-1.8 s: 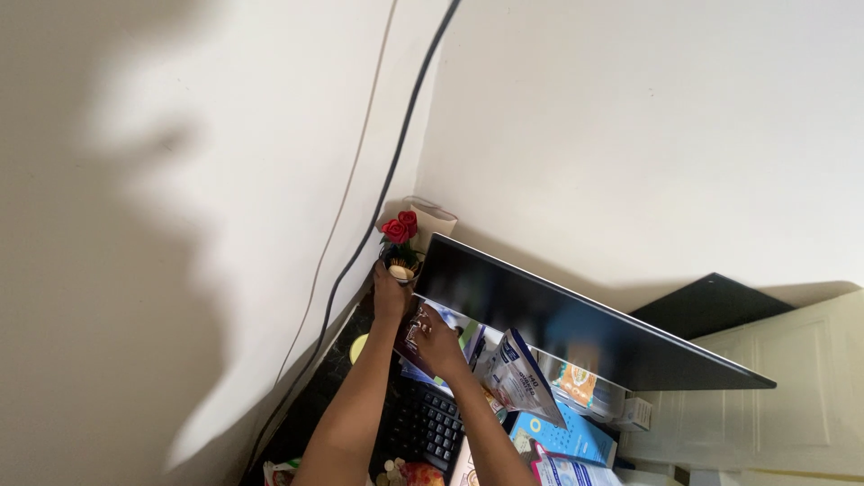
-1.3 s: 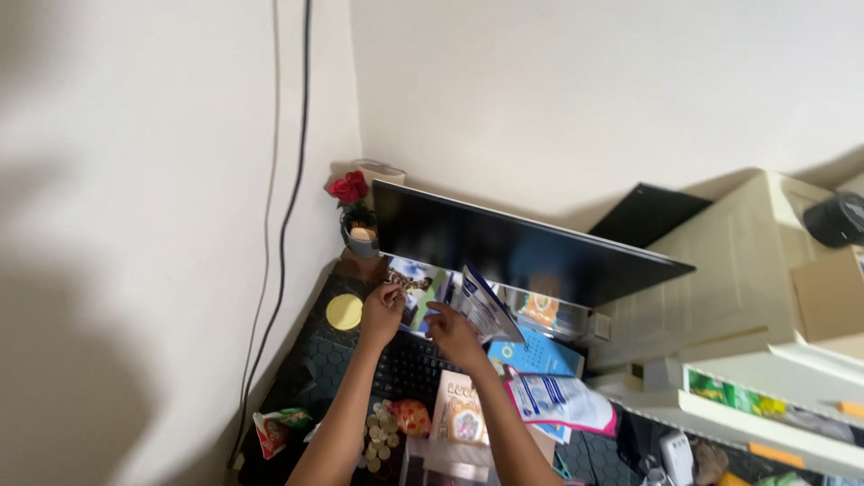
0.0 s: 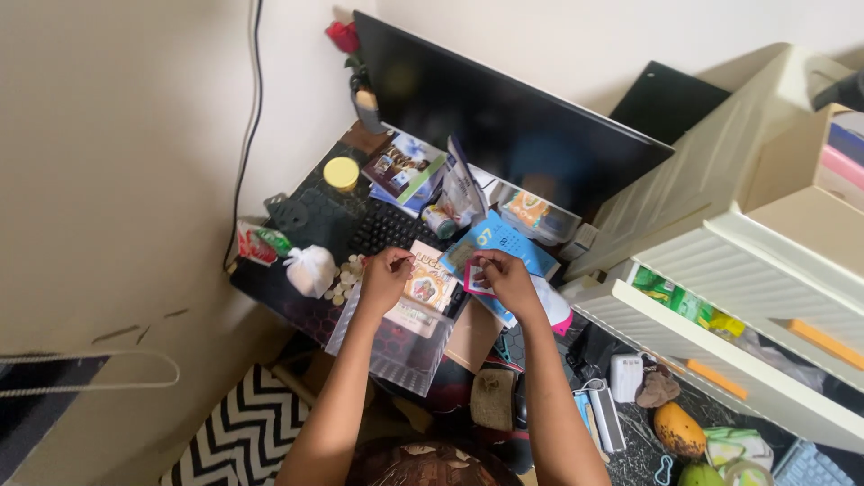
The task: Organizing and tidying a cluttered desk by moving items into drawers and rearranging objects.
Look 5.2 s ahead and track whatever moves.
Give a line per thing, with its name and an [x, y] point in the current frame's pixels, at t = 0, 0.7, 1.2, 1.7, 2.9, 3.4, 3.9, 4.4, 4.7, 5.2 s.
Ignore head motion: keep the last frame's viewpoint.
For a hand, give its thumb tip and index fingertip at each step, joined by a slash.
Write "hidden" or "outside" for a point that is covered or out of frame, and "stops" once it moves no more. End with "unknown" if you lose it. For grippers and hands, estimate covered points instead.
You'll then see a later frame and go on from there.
small can with green-marked lid: [439, 221] [425, 211] [428, 208] [400, 203] [405, 319] [424, 333] [413, 350] [424, 348] [432, 348] [437, 357]
left hand: [412, 262]/[412, 259] [394, 235]/[395, 233] [399, 228]/[400, 226] [387, 201]/[393, 191] [406, 336]/[404, 299] [423, 348]/[412, 310] [421, 366]/[414, 332] [423, 361]/[425, 334] [428, 361]/[430, 333] [424, 366]/[435, 338]
right hand: [483, 260]/[474, 256] [438, 236]/[434, 204] [438, 224]/[442, 201] [406, 213]/[421, 191] [399, 337]/[411, 299] [414, 351]/[438, 320] [424, 369]/[423, 334] [444, 345]/[444, 331] [442, 349]/[441, 336] [437, 342]/[434, 328]

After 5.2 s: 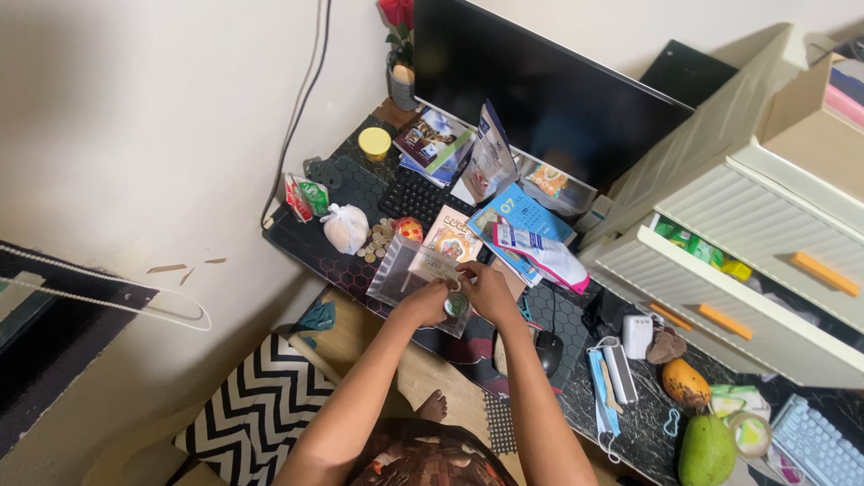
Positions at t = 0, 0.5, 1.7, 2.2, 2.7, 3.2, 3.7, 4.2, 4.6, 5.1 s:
small can with green-marked lid: [456, 305] [439, 311] stops
red sachet: [296, 198] [296, 198] [277, 166] [354, 220] [388, 277] [380, 281] [375, 282] [380, 289] stops
green sachet: [315, 196] [315, 196] [310, 159] [384, 193] [404, 233] [392, 257] [387, 270] stops
left hand: [444, 312]/[454, 287] [355, 219]/[352, 213] [266, 166]/[265, 164] [340, 218]/[336, 218] [373, 265]/[378, 261] [367, 275]/[377, 274] [362, 271]/[366, 267] [375, 235]/[376, 230] [414, 191]/[416, 187] [423, 168]/[425, 166]
right hand: [462, 279]/[459, 268] [383, 219]/[383, 211] [319, 146]/[314, 137] [390, 175]/[389, 170] [411, 220]/[411, 214] [401, 252]/[399, 246] [393, 268]/[391, 260] [412, 249]/[409, 246] [502, 169]/[521, 169] [497, 159]/[495, 160]

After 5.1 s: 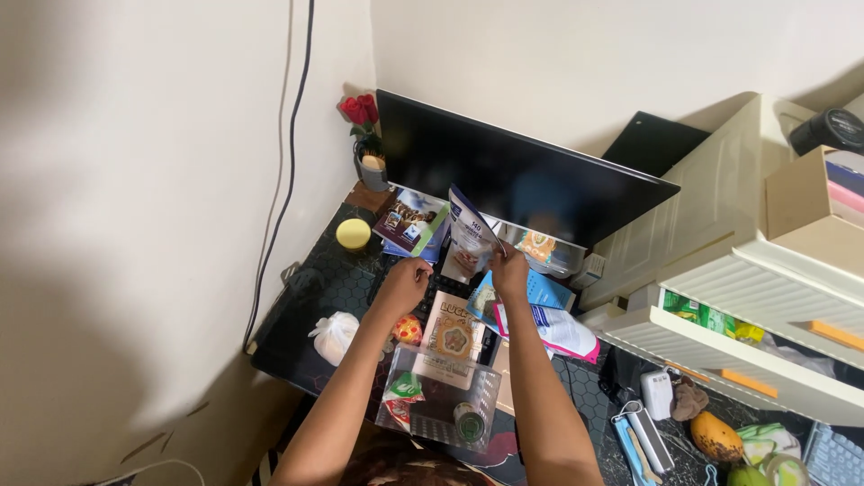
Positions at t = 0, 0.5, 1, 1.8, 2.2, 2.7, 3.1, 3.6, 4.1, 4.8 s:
Quaker oats pouch: [473, 238] [454, 248] [449, 346] [438, 370] [428, 379] [432, 381] [436, 381] [436, 378] [429, 387] [423, 405]
left hand: [427, 274]/[428, 270] [416, 290]/[417, 286] [408, 368]/[403, 363] [404, 381]/[399, 374] [411, 393]/[401, 369] [393, 384]/[396, 370] [398, 371]/[396, 363] [395, 369]/[382, 357] [393, 376]/[389, 358] [385, 374]/[385, 362]
right hand: [496, 247]/[493, 246] [499, 256]/[493, 253] [495, 342]/[491, 342] [485, 372]/[475, 362] [453, 389]/[457, 358] [465, 385]/[464, 379] [475, 394]/[467, 384] [473, 394]/[471, 393] [456, 414]/[449, 379] [443, 455]/[443, 384]

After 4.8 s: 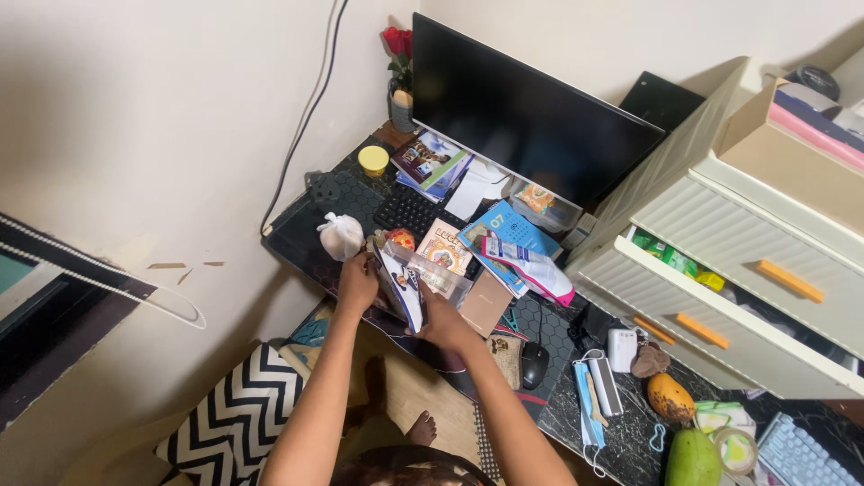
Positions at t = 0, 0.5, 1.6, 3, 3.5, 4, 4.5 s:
Quaker oats pouch: [400, 286] [405, 284] [405, 284] [405, 284] [405, 284] [405, 284] [421, 266]
left hand: [371, 262]/[373, 254] [372, 263]/[372, 255] [373, 259]/[373, 253] [372, 255]/[373, 250] [372, 244]/[374, 244] [366, 257]/[370, 258] [372, 238]/[380, 255]
right hand: [411, 335]/[421, 278] [456, 281]/[462, 268] [456, 278]/[458, 274] [519, 276]/[524, 258] [511, 270]/[514, 255] [441, 271]/[441, 263] [459, 264]/[466, 269]

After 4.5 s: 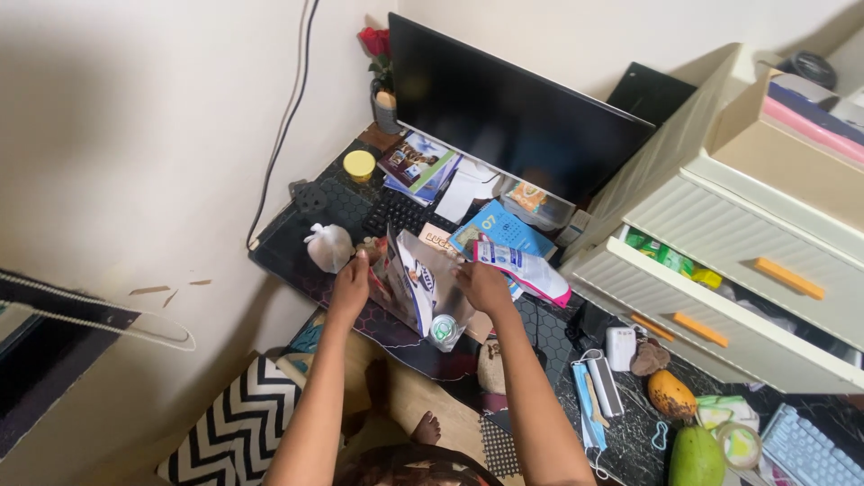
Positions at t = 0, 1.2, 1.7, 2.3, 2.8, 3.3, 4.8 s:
small can with green-marked lid: [443, 328] [473, 197] [510, 148] [541, 142] [541, 149] [528, 160] [526, 163]
red sachet: hidden [462, 90] [505, 46] [535, 41] [538, 49] [525, 57] [528, 57]
Quaker oats pouch: [414, 279] [489, 112] [536, 59] [570, 52] [573, 64] [556, 75] [559, 75]
clear perforated plastic bin: [423, 293] [503, 166] [535, 123] [564, 116] [563, 125] [552, 135] [557, 135]
round black jar: [805, 72] [805, 72] [805, 72] [746, 96] [752, 64] [701, 31] [690, 72]
left hand: [363, 253]/[372, 268] [458, 129]/[474, 129] [494, 75]/[503, 78] [525, 74]/[529, 77] [526, 82]/[533, 83] [513, 96]/[522, 91] [517, 94]/[526, 93]
right hand: [453, 275]/[460, 278] [568, 153]/[564, 156] [756, 82]/[763, 89] [742, 110]/[767, 105] [734, 76]/[784, 53] [669, 83]/outside [659, 116]/[712, 39]

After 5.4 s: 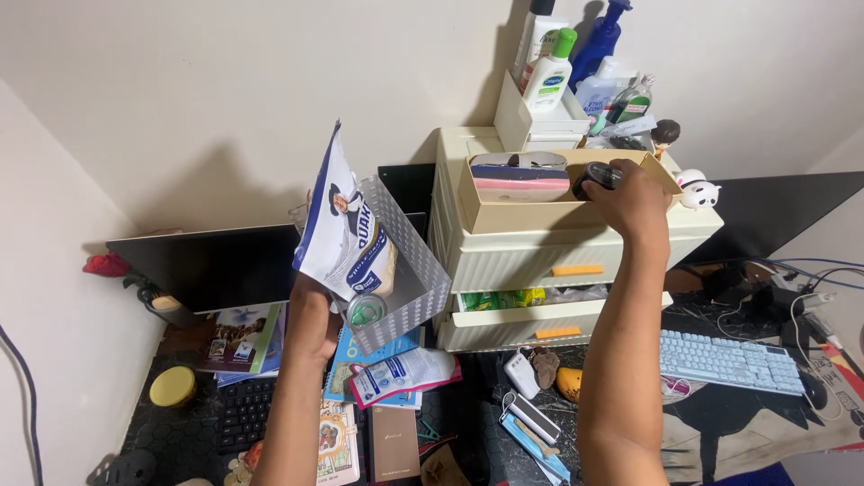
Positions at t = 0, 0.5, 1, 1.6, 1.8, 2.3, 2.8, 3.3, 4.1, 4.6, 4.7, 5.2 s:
small can with green-marked lid: [366, 313] [369, 292] [371, 224] [423, 208] [432, 194] [447, 176] [451, 167] [449, 159] [466, 158] stops
Quaker oats pouch: [344, 229] [347, 204] [351, 126] [411, 105] [425, 94] [453, 82] [452, 75] [449, 65] [463, 66] stops
clear perforated plastic bin: [378, 267] [380, 247] [388, 185] [442, 173] [453, 162] [473, 151] [473, 142] [470, 133] [485, 131] stops
round black jar: [595, 181] [585, 188] [594, 194] [647, 211] [655, 220] [655, 225] [644, 215] [627, 200] [616, 191] [617, 191] [614, 193] [605, 194]
long beige cardboard box: [570, 193] [573, 195] [581, 200] [632, 217] [641, 224] [641, 229] [632, 220] [617, 206] [606, 197] [609, 197] [606, 199] [596, 204]
left hand: [320, 258]/[336, 245] [325, 240]/[337, 221] [321, 156]/[344, 155] [378, 138]/[407, 141] [392, 121]/[418, 128] [416, 101]/[440, 114] [415, 97]/[438, 104] [417, 85]/[435, 94] [419, 90]/[432, 98] [437, 127]/[439, 119] [446, 133]/[448, 121] [469, 160]/[456, 141]
right hand: [586, 188]/[613, 166] [558, 232]/[568, 206] [566, 238]/[580, 215] [616, 261]/[633, 238] [623, 267]/[639, 243] [627, 273]/[644, 252] [614, 263]/[635, 241] [594, 247]/[609, 222] [571, 232]/[587, 208] [576, 229]/[590, 210] [571, 231]/[584, 215] [566, 233]/[579, 212]

